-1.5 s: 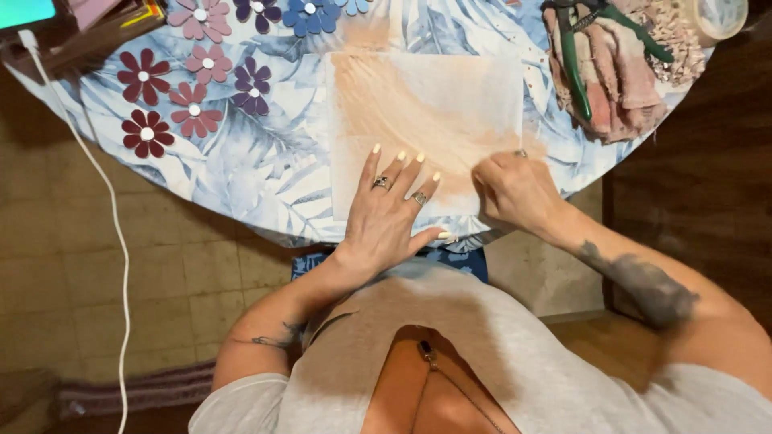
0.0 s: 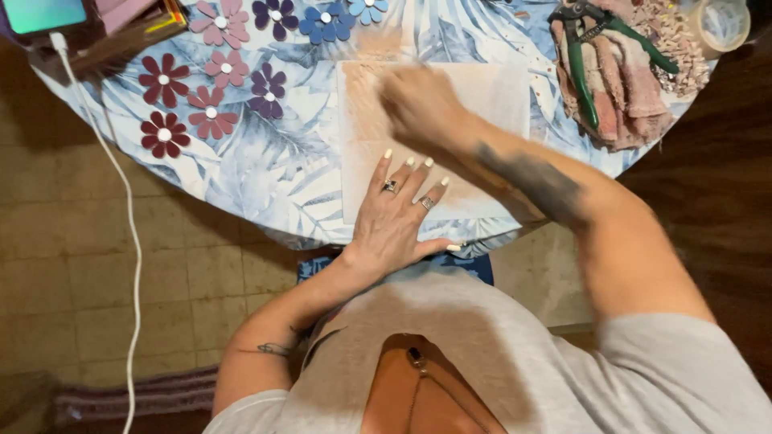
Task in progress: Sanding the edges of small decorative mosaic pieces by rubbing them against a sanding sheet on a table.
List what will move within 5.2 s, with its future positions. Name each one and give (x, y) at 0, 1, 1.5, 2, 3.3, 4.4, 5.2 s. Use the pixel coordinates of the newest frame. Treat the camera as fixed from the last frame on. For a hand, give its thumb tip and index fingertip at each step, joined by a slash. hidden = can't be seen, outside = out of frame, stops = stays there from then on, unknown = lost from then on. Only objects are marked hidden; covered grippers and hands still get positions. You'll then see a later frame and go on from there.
left hand: (455, 247)/(445, 185) (472, 180)/(468, 165) (470, 187)/(464, 164) (466, 184)/(463, 171) (453, 243)/(447, 183) (450, 251)/(441, 182) (456, 244)/(446, 183)
right hand: (387, 110)/(394, 107) (477, 166)/(477, 187) (476, 161)/(478, 180) (464, 175)/(471, 192) (457, 160)/(465, 160) (459, 162)/(477, 168) (532, 180)/(527, 183)

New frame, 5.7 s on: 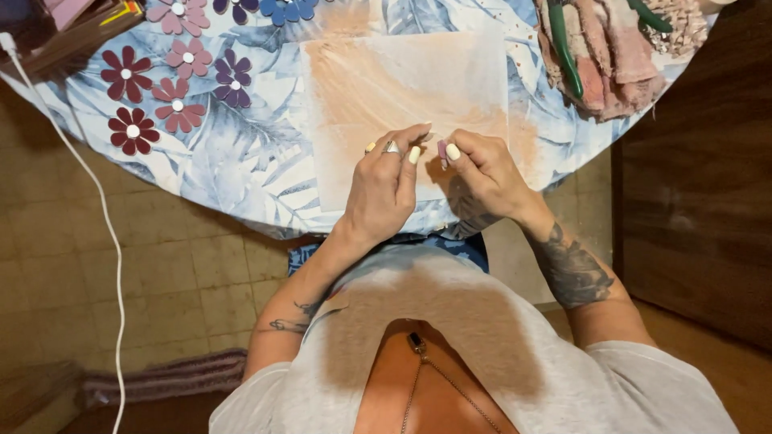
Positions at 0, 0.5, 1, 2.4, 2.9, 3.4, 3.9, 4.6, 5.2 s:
small purple petal-shaped mosaic piece: (443, 151) (433, 168) (432, 162) (427, 168) hidden hidden hidden (409, 162) hidden
left hand: (411, 152)/(428, 128) (432, 151)/(434, 162) (417, 171)/(433, 149) (427, 177)/(423, 157) (417, 198)/(410, 169) (409, 224)/(400, 174) (408, 211)/(397, 171) (411, 174)/(407, 160) (400, 242)/(395, 195)
right hand: (447, 149)/(450, 169) (439, 160)/(443, 180) (440, 159)/(445, 181) (424, 158)/(432, 173) (445, 170)/(454, 171) (337, 79)/(345, 87) (483, 141)/(479, 143) (411, 160)/(420, 178) (373, 133)/(378, 143)

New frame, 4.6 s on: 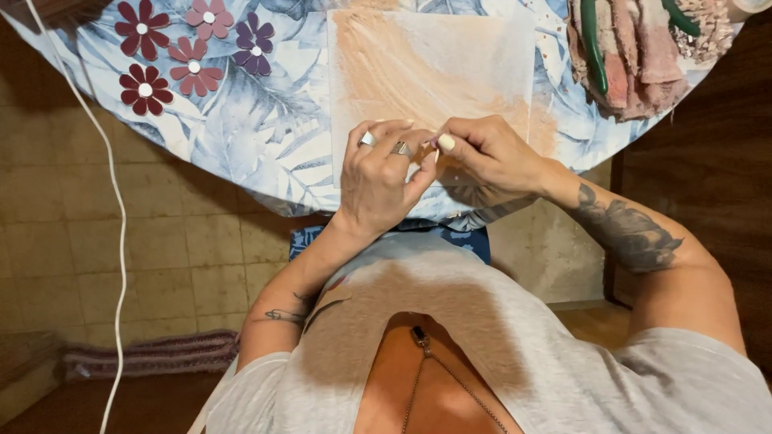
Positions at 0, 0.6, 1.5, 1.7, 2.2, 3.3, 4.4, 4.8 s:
left hand: (433, 154)/(431, 139) (413, 225)/(412, 176) (414, 232)/(414, 174) (413, 233)/(413, 173) (414, 235)/(413, 175) (439, 158)/(439, 146) (422, 225)/(411, 165) (423, 227)/(411, 163)
right hand: (435, 138)/(442, 159) (394, 111)/(397, 122) (355, 29)/(358, 27) (404, 150)/(406, 142) (360, 62)/(372, 82) (446, 143)/(452, 161) (483, 173)/(496, 174) (347, 73)/(363, 72)

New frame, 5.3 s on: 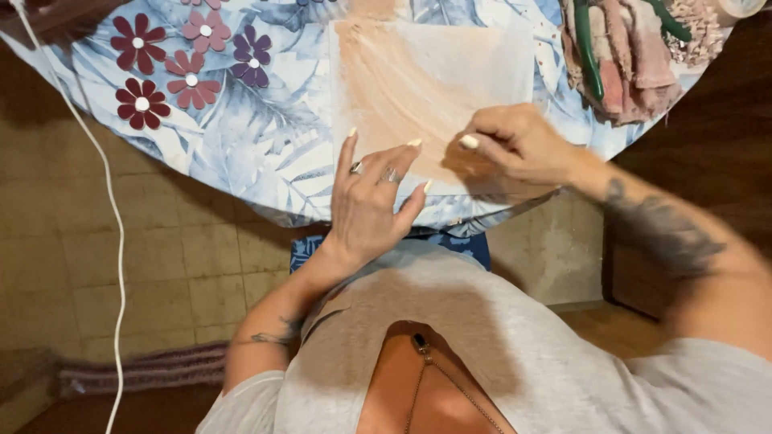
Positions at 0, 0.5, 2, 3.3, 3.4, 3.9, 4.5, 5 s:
left hand: (424, 185)/(418, 147) (440, 162)/(440, 146) (425, 232)/(413, 174) (442, 156)/(450, 126) (444, 158)/(456, 129) (445, 162)/(453, 135) (442, 163)/(452, 140) (432, 170)/(442, 141)
right hand: (468, 141)/(468, 149) (442, 146)/(447, 160) (403, 142)/(412, 137) (443, 141)/(446, 161) (434, 143)/(444, 155) (455, 130)/(444, 162) (458, 145)/(446, 168) (450, 143)/(443, 167)

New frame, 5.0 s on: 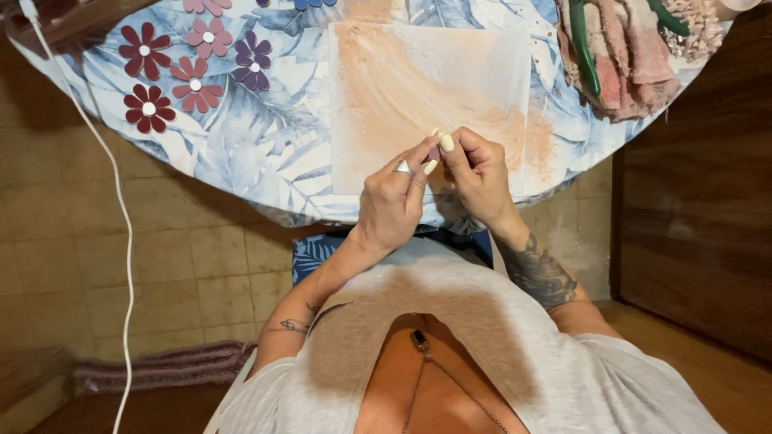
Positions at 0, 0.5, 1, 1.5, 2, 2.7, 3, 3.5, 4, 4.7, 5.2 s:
small purple petal-shaped mosaic piece: (434, 153) hidden hidden hidden (408, 111) (423, 137) (430, 148) (428, 151) (436, 158) (439, 148) hidden
left hand: (425, 164)/(434, 136) (423, 178)/(426, 153) (410, 204)/(407, 164) (416, 201)/(403, 170) (392, 145)/(386, 108) (435, 154)/(436, 132) (433, 157)/(434, 134) (430, 158)/(428, 136) (432, 163)/(433, 138) (434, 163)/(432, 138) (429, 202)/(420, 169)
right hand: (443, 138)/(436, 162) (460, 160)/(463, 160) (389, 114)/(406, 119) (389, 110)/(394, 97) (409, 95)/(413, 112) (423, 135)/(434, 152) (439, 122)/(435, 157) (431, 149)/(434, 164) (430, 137)/(440, 155) (440, 143)/(446, 161) (466, 158)/(479, 159)

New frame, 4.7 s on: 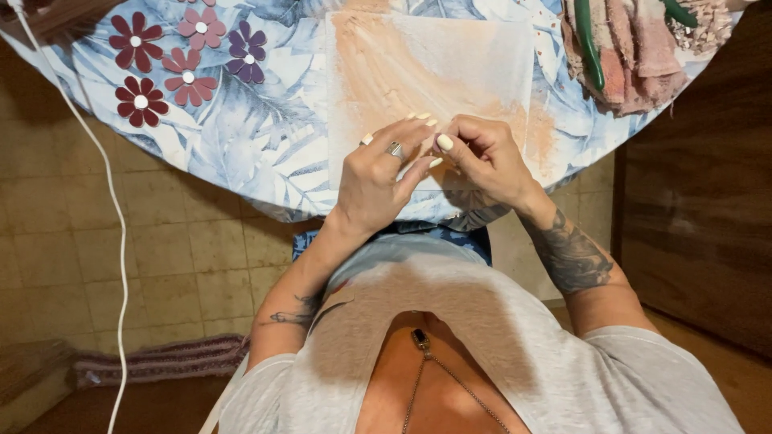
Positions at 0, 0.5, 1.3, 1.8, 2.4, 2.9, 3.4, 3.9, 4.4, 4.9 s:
small purple petal-shaped mosaic piece: (437, 143) hidden hidden hidden (451, 125) (438, 144) (433, 142) (428, 140) (423, 137) (425, 149)
left hand: (432, 158)/(430, 133) (427, 198)/(418, 164) (423, 213)/(413, 164) (423, 222)/(413, 162) (425, 184)/(417, 136) (433, 176)/(435, 131) (415, 188)/(412, 158) (410, 194)/(408, 162) (431, 148)/(430, 124) (409, 148)/(434, 133)
right hand: (438, 138)/(445, 156) (465, 153)/(479, 154) (408, 125)/(423, 137) (359, 54)/(370, 56) (452, 135)/(454, 143) (441, 143)/(434, 163) (448, 149)/(454, 147) (464, 162)/(470, 156) (426, 144)/(421, 160) (430, 146)/(430, 164)

